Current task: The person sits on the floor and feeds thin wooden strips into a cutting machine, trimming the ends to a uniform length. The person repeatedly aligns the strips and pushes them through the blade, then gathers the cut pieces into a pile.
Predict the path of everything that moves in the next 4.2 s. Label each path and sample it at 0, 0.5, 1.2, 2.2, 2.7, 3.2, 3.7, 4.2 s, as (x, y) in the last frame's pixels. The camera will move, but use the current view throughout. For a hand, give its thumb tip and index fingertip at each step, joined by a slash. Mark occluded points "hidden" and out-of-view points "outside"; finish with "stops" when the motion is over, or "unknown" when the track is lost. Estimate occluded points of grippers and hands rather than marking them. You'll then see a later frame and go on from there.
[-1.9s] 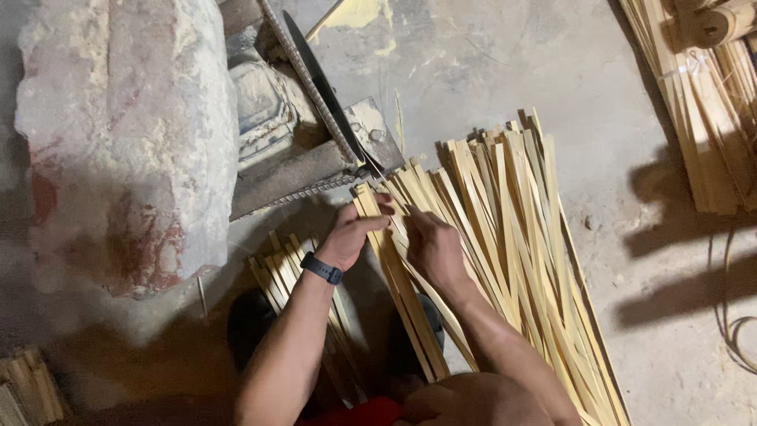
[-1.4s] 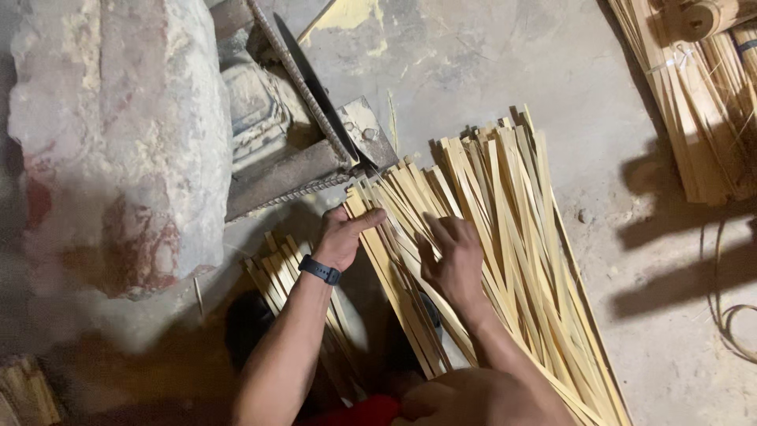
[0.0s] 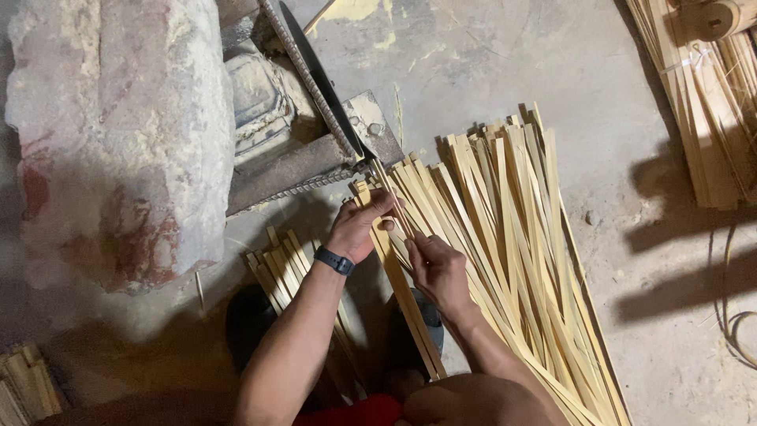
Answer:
small bundle of wooden strips: (399, 282) (400, 282) (401, 284) (400, 282) (378, 291) (396, 284) (395, 285) (402, 281)
thin wooden strip: (426, 267) (422, 246) hidden hidden hidden hidden hidden hidden
left hand: (387, 199)/(395, 200) (380, 200)/(390, 194) (384, 213)/(383, 206) (369, 224)/(375, 215) (356, 230)/(358, 220) (382, 227)/(385, 210) (370, 213)/(360, 202) (386, 220)/(389, 200)
right hand: (411, 242)/(409, 236) (400, 212)/(396, 203) (419, 262)/(424, 236) (379, 210)/(388, 180) (434, 261)/(449, 235) (413, 228)/(408, 216) (389, 211)/(392, 186) (415, 221)/(407, 203)

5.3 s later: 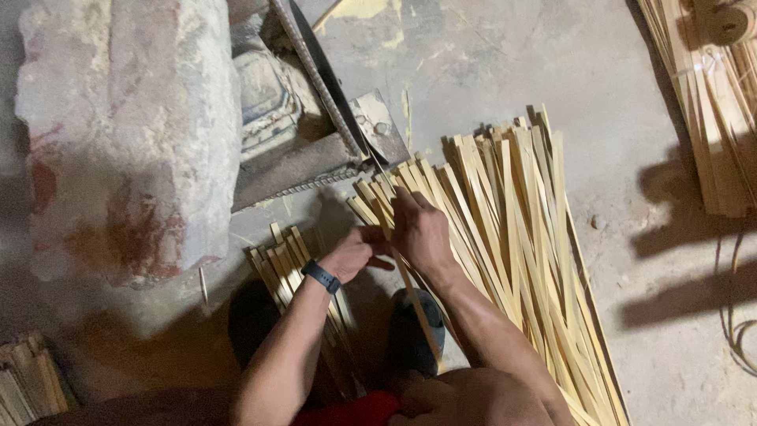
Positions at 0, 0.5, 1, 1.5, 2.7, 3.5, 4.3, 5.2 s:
thick bundle of wooden strips: (306, 305) (306, 305) (306, 305) (306, 305) (289, 395) outside outside (397, 323)
thin wooden strip: hidden (437, 265) (423, 242) hidden hidden hidden hidden hidden
left hand: (390, 245)/(397, 243) (397, 205)/(410, 200) (389, 196)/(404, 191) (347, 217)/(344, 226) (353, 256)/(350, 254) (404, 229)/(404, 229) (388, 297)/(364, 278) (393, 241)/(405, 232)
right hand: (401, 208)/(395, 191) (424, 255)/(422, 238) (404, 221)/(398, 196) (484, 335)/(508, 303) (346, 329)/(352, 310) (401, 405)/(428, 378) (480, 403)/(489, 362) (427, 274)/(421, 272)

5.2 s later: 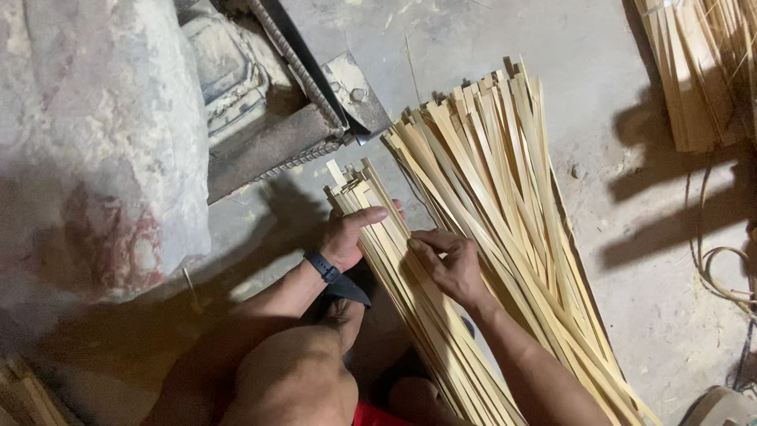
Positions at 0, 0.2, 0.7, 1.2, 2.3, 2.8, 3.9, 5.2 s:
thick bundle of wooden strips: (416, 302) (413, 294) (401, 289) (400, 275) stops
thin wooden strip: (433, 272) (431, 261) (454, 236) (406, 209) hidden hidden hidden hidden
thin wooden strip: hidden hidden hidden hidden (440, 248) (407, 209) hidden hidden
left hand: (381, 213)/(391, 202) (375, 205)/(388, 201) (362, 207)/(368, 192) (356, 198)/(363, 197) (363, 200)/(371, 196) (355, 201)/(363, 196) (350, 202)/(355, 204) (358, 201)/(365, 189)
right hand: (418, 242)/(411, 240) (419, 240)/(413, 234) (435, 224)/(428, 210) (369, 184)/(374, 161) (410, 210)/(404, 199) (364, 174)/(368, 157) (428, 210)/(430, 198) (372, 183)/(374, 158)

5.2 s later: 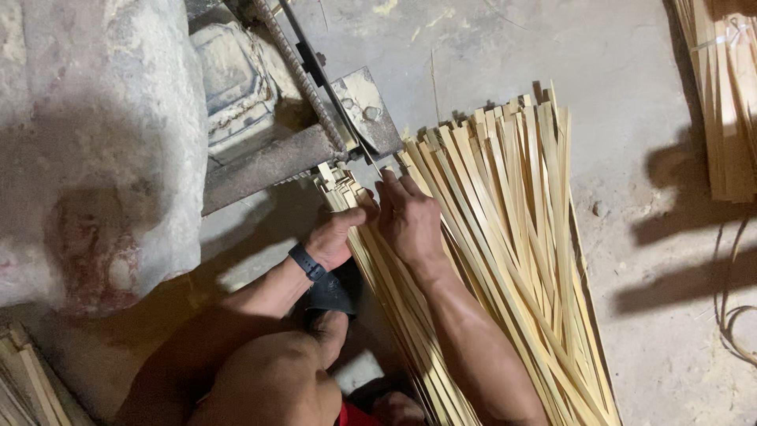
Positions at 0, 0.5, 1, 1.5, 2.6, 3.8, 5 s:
right hand: (380, 198)/(384, 173) (408, 247)/(412, 232) (375, 202)/(385, 169) (418, 240)/(415, 227) (405, 210)/(403, 191) (383, 194)/(383, 168) (420, 236)/(427, 212)

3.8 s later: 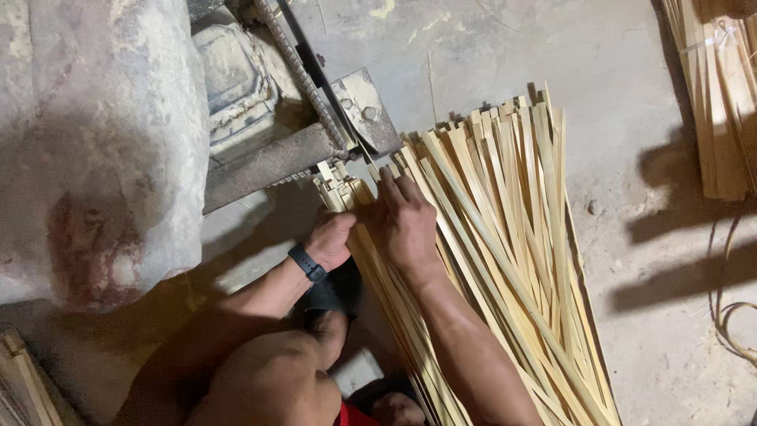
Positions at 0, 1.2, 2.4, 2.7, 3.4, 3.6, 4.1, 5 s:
left hand: (363, 216)/(374, 210) (375, 212)/(378, 210) (377, 208)/(385, 199) (368, 213)/(378, 208) (373, 210)/(378, 201) (366, 215)/(370, 212) (358, 220)/(369, 198) (366, 214)/(375, 213)
right hand: (382, 195)/(382, 169) (418, 236)/(425, 211) (404, 242)/(406, 229) (387, 199)/(392, 180) (410, 218)/(406, 208) (376, 197)/(387, 175) (447, 230)/(461, 210) (422, 238)/(417, 217)

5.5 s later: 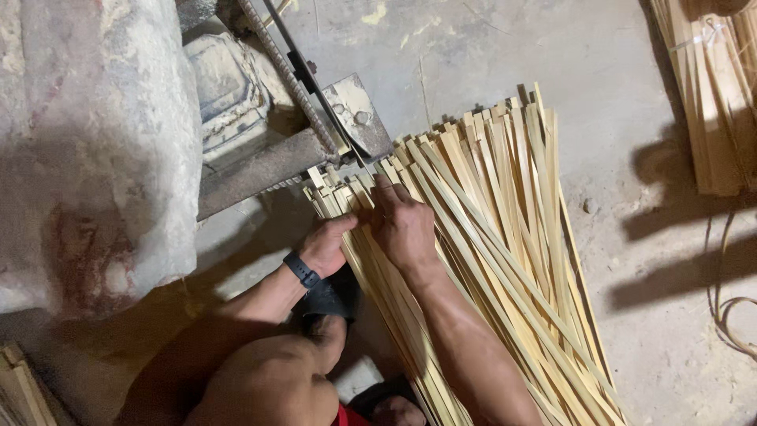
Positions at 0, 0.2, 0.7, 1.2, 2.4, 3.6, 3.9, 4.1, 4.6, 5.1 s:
thick bundle of wooden strips: (388, 301) (396, 300) (393, 298) (400, 304) (401, 302) (394, 303) (401, 304) (403, 303) (395, 301) (393, 301)
right hand: (372, 205)/(379, 177) (414, 225)/(412, 212) (382, 206)/(385, 185) (404, 260)/(410, 238) (415, 238)/(424, 221) (371, 196)/(375, 182) (410, 243)/(425, 212) (396, 263)/(396, 248) (400, 223)/(395, 205) (387, 214)/(380, 182)

